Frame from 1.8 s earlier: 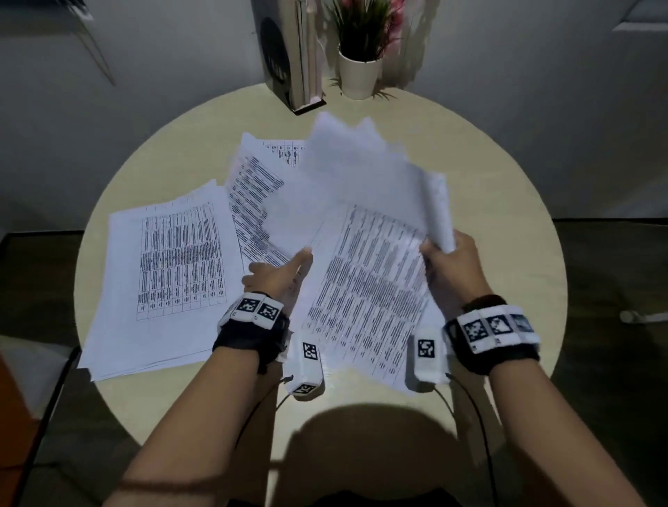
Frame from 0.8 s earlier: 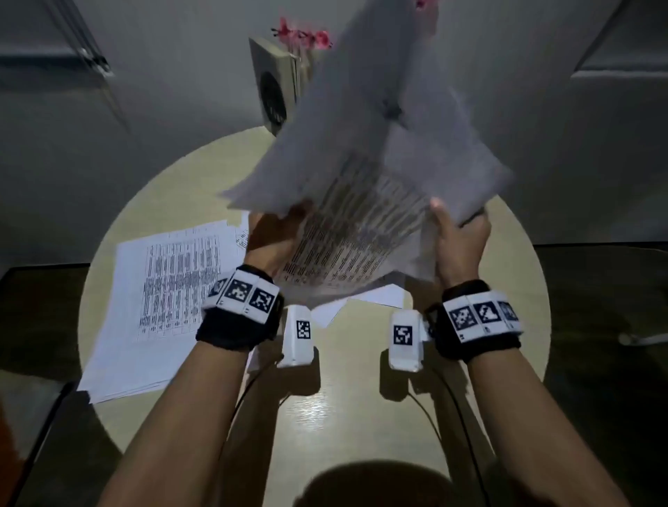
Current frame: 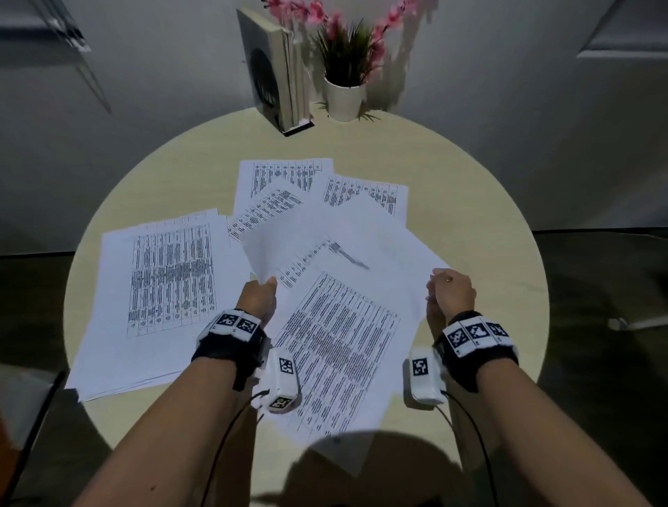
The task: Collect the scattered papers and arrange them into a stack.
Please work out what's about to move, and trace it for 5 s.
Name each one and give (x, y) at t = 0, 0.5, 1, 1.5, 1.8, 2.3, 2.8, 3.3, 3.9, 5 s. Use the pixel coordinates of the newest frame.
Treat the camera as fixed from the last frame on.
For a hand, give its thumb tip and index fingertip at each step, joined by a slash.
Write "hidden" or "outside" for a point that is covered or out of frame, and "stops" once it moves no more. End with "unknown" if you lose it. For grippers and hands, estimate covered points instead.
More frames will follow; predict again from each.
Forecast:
loose bunch of printed papers: (339, 319) (355, 312) (349, 315) (359, 320) (352, 312) (355, 188) (320, 238) (292, 269) (227, 327) (42, 147)
left hand: (274, 279)/(268, 294) (267, 282)/(262, 295) (302, 295)/(303, 289) (292, 288)/(299, 305) (314, 297)/(309, 282) (283, 214)/(274, 182) (285, 268)/(285, 257) (254, 271)/(244, 288) (175, 277)/(175, 290) (7, 139)/outside
right hand: (436, 273)/(427, 276) (423, 291)/(417, 294) (381, 270)/(386, 254) (442, 299)/(449, 294) (396, 283)/(426, 278) (419, 189)/(428, 168) (378, 275)/(382, 253) (354, 178)/(401, 130) (324, 219)/(327, 215) (151, 127)/(207, 106)

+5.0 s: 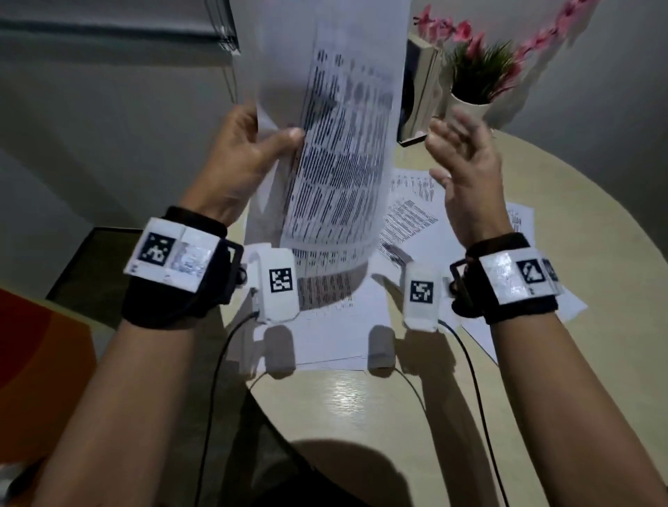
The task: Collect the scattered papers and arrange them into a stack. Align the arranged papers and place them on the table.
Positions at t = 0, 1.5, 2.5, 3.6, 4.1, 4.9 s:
stack of printed papers: (329, 324) (314, 284) (347, 255) (347, 255) (347, 255) (367, 281)
printed sheet with blank back: (459, 251) (459, 251) (639, 182) (572, 195) (550, 192) (586, 100)
printed paper sheet: (407, 222) (407, 222) (423, 255) (422, 291) hidden hidden
printed paper sheet: (518, 222) (518, 222) (518, 222) (541, 233) hidden hidden
left hand: (306, 138)/(305, 119) (259, 259)/(235, 252) (406, 231)/(363, 223) (434, 215)/(435, 215) (433, 244)/(386, 238) (364, 240)/(346, 244)
right hand: (419, 137)/(439, 120) (387, 275)/(383, 263) outside/(666, 207) (505, 267)/(547, 265) (475, 261)/(498, 270) (557, 131)/(551, 129)

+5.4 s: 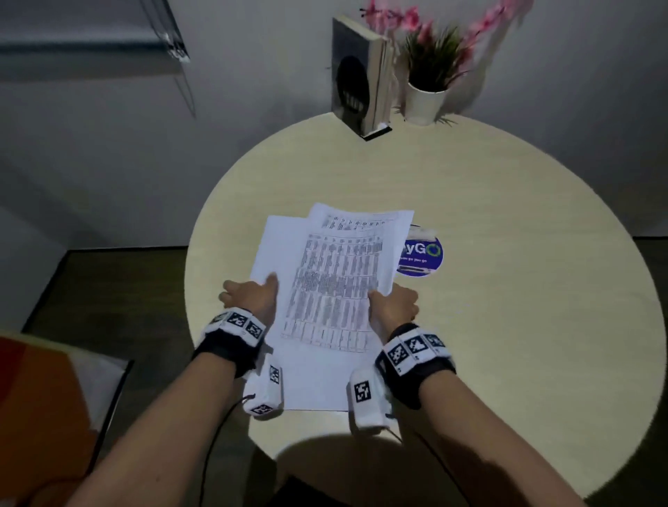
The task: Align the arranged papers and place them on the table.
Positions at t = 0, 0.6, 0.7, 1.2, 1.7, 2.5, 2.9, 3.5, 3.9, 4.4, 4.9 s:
stack of printed papers: (318, 308) (308, 312) (311, 294) (488, 122) (462, 249) (459, 246) (422, 184) (474, 258) (486, 245) (471, 250) (500, 245)
left hand: (270, 276)/(247, 292) (287, 294)/(248, 305) (287, 278)/(256, 304) (361, 113)/(355, 100) (364, 199)/(343, 181) (363, 224)/(354, 201) (342, 190)/(342, 192) (359, 230)/(346, 230) (372, 225)/(363, 211) (367, 231)/(349, 218) (370, 236)/(369, 216)
right hand: (373, 288)/(386, 295) (352, 304)/(346, 281) (359, 288)/(349, 259) (512, 146)/(540, 112) (482, 208)/(522, 179) (466, 195)/(497, 167) (452, 239)/(480, 248) (509, 252)/(502, 239) (513, 241)/(532, 229) (499, 254)/(540, 230) (400, 226)/(375, 195)

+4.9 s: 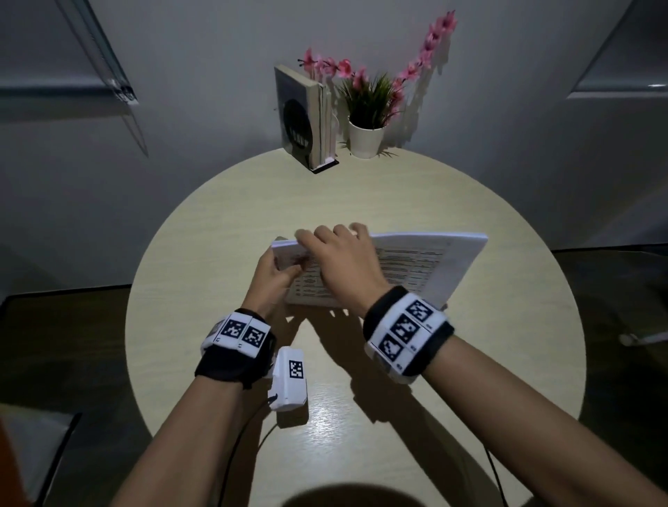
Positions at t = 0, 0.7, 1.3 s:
stack of printed papers: (386, 270) (391, 214) (391, 245)
left hand: (306, 265)/(304, 247) (326, 209)/(313, 185) (358, 234)/(346, 220)
right hand: (327, 255)/(303, 227) (477, 193)/(479, 175) (441, 233)/(448, 219)

